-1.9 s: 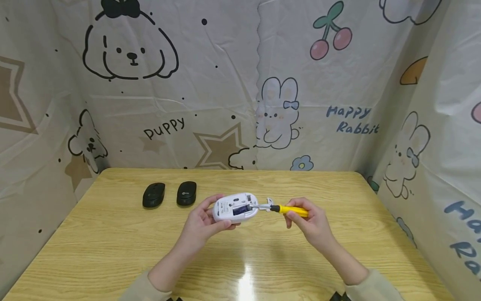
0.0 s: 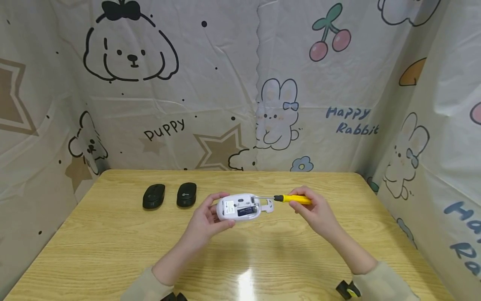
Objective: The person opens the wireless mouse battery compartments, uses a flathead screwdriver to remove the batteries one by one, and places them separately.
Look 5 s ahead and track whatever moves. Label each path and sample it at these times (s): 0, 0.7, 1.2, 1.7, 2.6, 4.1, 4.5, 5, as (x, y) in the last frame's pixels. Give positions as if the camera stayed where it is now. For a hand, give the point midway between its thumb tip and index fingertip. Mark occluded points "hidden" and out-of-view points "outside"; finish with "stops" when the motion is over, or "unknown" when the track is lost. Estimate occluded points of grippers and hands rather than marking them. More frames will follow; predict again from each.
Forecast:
yellow-handled flathead screwdriver: (286, 198) (303, 199) (305, 197) (307, 193) (304, 194) (318, 199) stops
dark blue battery: (247, 211) (243, 207) (241, 209) (239, 214) (239, 216) (238, 216) (239, 215) (241, 213)
right hand: (288, 199) (300, 194) (306, 194) (310, 191) (307, 193) (308, 186) (306, 178) (301, 172)

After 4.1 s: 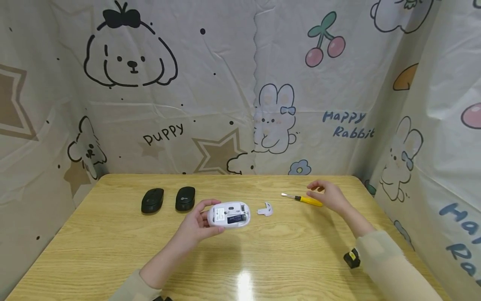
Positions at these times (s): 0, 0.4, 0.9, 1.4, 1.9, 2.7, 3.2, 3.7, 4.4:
white wireless mouse: (229, 215) (229, 214) (231, 212) (234, 211) (239, 210) (242, 212) (242, 211) (238, 207) (234, 200)
dark blue battery: (236, 219) (237, 218) (239, 216) (243, 214) (246, 214) (252, 217) (252, 215) (266, 205) (284, 196)
left hand: (223, 213) (223, 212) (225, 210) (228, 208) (232, 208) (237, 211) (237, 209) (233, 206) (228, 199)
right hand: (305, 189) (304, 181) (298, 175) (284, 182) (264, 203) (256, 215) (259, 212) (273, 203) (291, 196)

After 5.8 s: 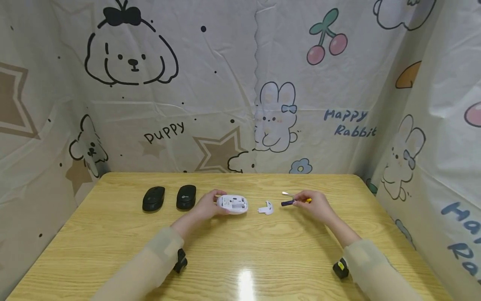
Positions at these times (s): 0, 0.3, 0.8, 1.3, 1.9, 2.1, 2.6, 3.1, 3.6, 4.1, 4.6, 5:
left hand: (229, 200) (229, 202) (230, 203) (229, 202) (221, 203) (217, 200) (206, 191) (195, 183) (183, 182) (176, 184) (178, 186) (180, 189)
right hand: (292, 200) (294, 202) (294, 205) (294, 205) (296, 203) (296, 200) (285, 193) (263, 181) (233, 181) (210, 186) (199, 196) (197, 200)

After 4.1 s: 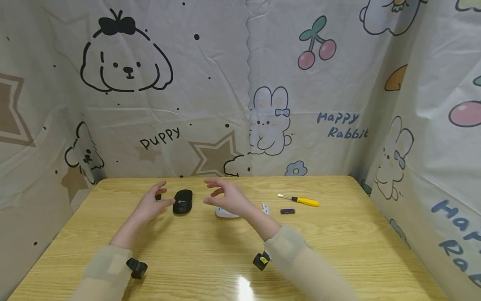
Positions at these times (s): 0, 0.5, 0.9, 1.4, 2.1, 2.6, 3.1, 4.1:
black wireless mouse with white logo: (183, 201) (183, 201) (183, 201) (182, 201) (183, 202) (184, 199) (189, 188) (204, 180)
left hand: (172, 188) (174, 190) (176, 193) (178, 197) (179, 201) (181, 198) (184, 188) (197, 183)
right hand: (205, 189) (195, 199) (193, 204) (191, 205) (192, 206) (194, 202) (199, 189) (215, 181)

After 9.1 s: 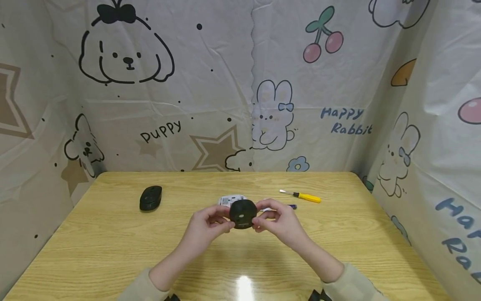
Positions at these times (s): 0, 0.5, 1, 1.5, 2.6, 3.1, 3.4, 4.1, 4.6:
black wireless mouse with white logo: (243, 214) (244, 215) (244, 217) (243, 219) (240, 234) (242, 233) (244, 230) stops
left hand: (234, 217) (235, 218) (236, 213) (237, 215) (237, 222) (238, 220) (241, 217) (242, 226) (240, 226)

